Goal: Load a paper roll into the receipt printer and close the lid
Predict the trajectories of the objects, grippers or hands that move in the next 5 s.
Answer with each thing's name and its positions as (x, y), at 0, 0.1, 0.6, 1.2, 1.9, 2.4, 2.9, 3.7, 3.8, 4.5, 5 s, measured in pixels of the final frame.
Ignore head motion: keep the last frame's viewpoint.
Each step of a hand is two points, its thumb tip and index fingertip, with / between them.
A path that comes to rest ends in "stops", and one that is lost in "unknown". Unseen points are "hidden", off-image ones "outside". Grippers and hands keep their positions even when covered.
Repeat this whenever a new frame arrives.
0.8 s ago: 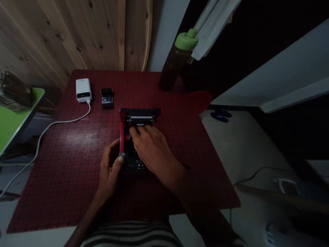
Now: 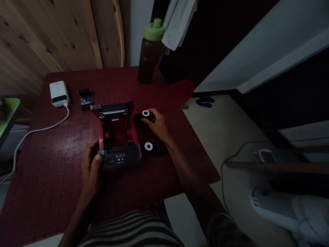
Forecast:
black paper roll with white end: (148, 148) (148, 148) (149, 148) (118, 135) (118, 136) (116, 139) (117, 139) hidden hidden hidden hidden
left hand: (99, 152)/(102, 140) (99, 152)/(102, 140) (99, 152)/(102, 140) (101, 152)/(103, 140) (102, 152)/(103, 140) (101, 152)/(102, 140) (83, 119)/(90, 111) (100, 115)/(99, 115) (100, 116)/(98, 114) (108, 141)/(103, 130) (103, 150)/(102, 139)
right hand: (142, 120)/(142, 114) (144, 122)/(145, 112) (149, 152)/(145, 144) (121, 136)/(117, 137) (120, 135)/(115, 139) (119, 142)/(119, 151) (122, 139)/(119, 145) (121, 140)/(118, 145) (121, 140)/(119, 146) (120, 154)/(117, 153) (143, 156)/(141, 143)

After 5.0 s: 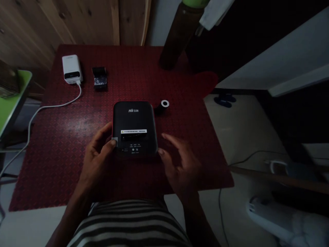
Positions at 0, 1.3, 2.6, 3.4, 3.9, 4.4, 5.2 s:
black paper roll with white end: (163, 106) (163, 106) (163, 106) (163, 107) (145, 126) hidden hidden
right hand: (160, 149)/(160, 136) (137, 125)/(130, 127) (160, 141)/(158, 133) (155, 108)/(159, 104) (152, 131)/(147, 123) (137, 121)/(129, 126) (134, 133)/(131, 143)

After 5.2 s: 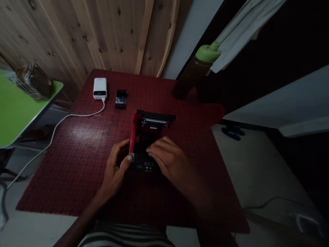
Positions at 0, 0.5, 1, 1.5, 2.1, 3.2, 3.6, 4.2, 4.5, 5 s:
black paper roll with white end: hidden hidden hidden hidden hidden hidden hidden (144, 135) (169, 139) (175, 129)
left hand: (130, 154)/(130, 141) (142, 111)/(141, 114) (138, 148)/(131, 132) (137, 148)/(131, 135) (135, 154)/(130, 140) (131, 154)/(131, 141) stops
right hand: (149, 150)/(144, 159) (156, 159)/(147, 158) (154, 163)/(147, 161) (161, 169)/(157, 160) (158, 174)/(167, 158) (149, 140)/(141, 138) (149, 138)/(141, 135) (148, 139)/(142, 134) (171, 144)/(170, 132) (171, 129)/(174, 126)

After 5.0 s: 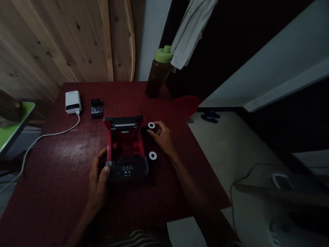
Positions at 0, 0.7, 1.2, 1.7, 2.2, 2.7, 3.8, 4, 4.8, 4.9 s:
black paper roll with white end: (152, 158) (152, 158) (141, 155) (121, 147) (124, 147) (123, 150) hidden hidden hidden (125, 149)
left hand: (107, 162)/(109, 148) (108, 162)/(109, 149) (109, 163)/(110, 149) (111, 164)/(110, 149) (110, 164)/(110, 149) (102, 155)/(104, 142) (114, 153)/(110, 140) (111, 156)/(109, 144) (111, 160)/(109, 148) (111, 160)/(109, 147)
right hand: (148, 129)/(151, 125) (153, 163)/(149, 153) (148, 156)/(138, 150) (130, 146)/(124, 148) (131, 145)/(120, 146) (129, 153)/(124, 159) (130, 167)/(124, 161) (137, 172)/(134, 157) (138, 177)/(144, 161) (138, 177)/(144, 161)

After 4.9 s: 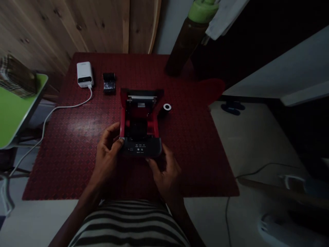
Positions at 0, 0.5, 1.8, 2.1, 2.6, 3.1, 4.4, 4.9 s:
black paper roll with white end: (166, 110) (166, 110) (166, 110) (166, 110) (166, 110) (156, 130) hidden hidden
black paper roll with white end: (138, 128) (138, 128) (170, 145) (166, 144) stops
left hand: (124, 137)/(121, 125) (123, 138)/(121, 127) (122, 137)/(121, 126) (122, 137)/(121, 126) (122, 137)/(121, 126) (122, 138)/(122, 126) (116, 123)/(115, 113) (125, 116)/(121, 110)
right hand: (149, 156)/(157, 142) (145, 128)/(134, 128) (168, 147)/(166, 138) (174, 150)/(167, 137) (161, 114)/(162, 106) (160, 133)/(154, 127) (144, 132)/(134, 137) (152, 145)/(140, 144)

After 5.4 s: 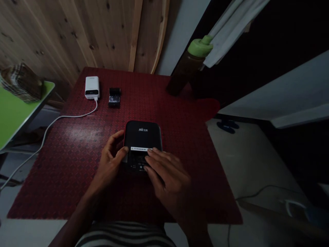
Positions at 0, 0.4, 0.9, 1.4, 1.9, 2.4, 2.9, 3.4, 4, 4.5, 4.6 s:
black paper roll with white end: hidden hidden hidden (140, 143) (140, 143) (147, 143) (158, 143) (167, 131) stops
black paper roll with white end: (167, 161) (167, 161) (167, 161) (167, 161) (167, 161) (167, 161) (167, 161) (167, 161) (167, 161) (194, 172) (203, 174)
left hand: (129, 144)/(125, 132) (126, 150)/(124, 137) (129, 152)/(125, 138) (130, 152)/(125, 139) (125, 152)/(124, 139) stops
right hand: (149, 163)/(144, 160) (160, 169)/(158, 155) (150, 173)/(163, 151) (150, 173)/(163, 148) (153, 143)/(139, 141) (142, 139)/(133, 133) (160, 146)/(155, 137) (162, 132)/(165, 128) (167, 165)/(165, 153) (186, 173)/(188, 164) (193, 175)/(192, 164)

